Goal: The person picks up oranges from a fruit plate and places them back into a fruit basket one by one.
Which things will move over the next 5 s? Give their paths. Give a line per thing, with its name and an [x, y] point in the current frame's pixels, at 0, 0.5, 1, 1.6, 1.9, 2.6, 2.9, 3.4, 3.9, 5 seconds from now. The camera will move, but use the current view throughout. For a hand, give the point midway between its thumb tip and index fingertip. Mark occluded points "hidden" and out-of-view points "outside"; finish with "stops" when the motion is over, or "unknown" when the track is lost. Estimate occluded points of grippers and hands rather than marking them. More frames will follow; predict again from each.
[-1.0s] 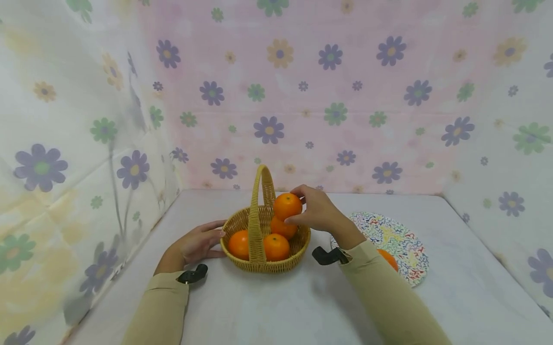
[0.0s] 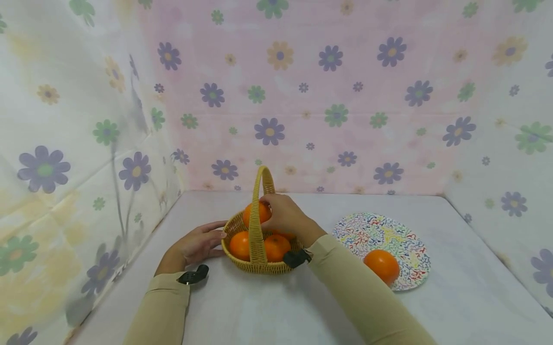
orange: [381, 267] [381, 267] [381, 267] [381, 267] [381, 267] [381, 267] [381, 267] [381, 267] [380, 266] [340, 239]
right hand: [252, 216] [252, 223] [254, 226] [258, 226] [263, 222] [311, 228] [331, 239] [359, 265] [365, 268] [329, 240]

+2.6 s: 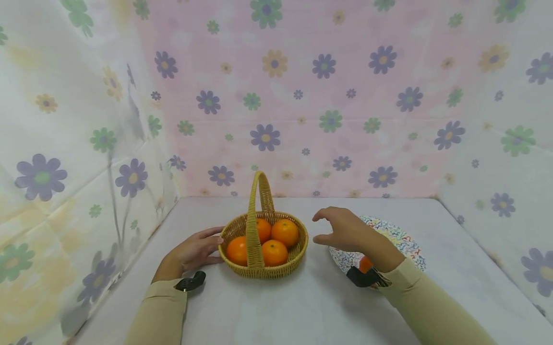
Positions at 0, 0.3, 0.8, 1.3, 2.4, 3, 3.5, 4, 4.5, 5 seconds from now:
orange: [372, 267] [372, 267] [372, 267] [375, 268] [335, 241] [312, 228] [299, 226] [287, 221] [270, 224] [266, 226]
right hand: [307, 232] [327, 242] [355, 267] [361, 270] [325, 242] [302, 226] [291, 225] [275, 221] [264, 222] [255, 224]

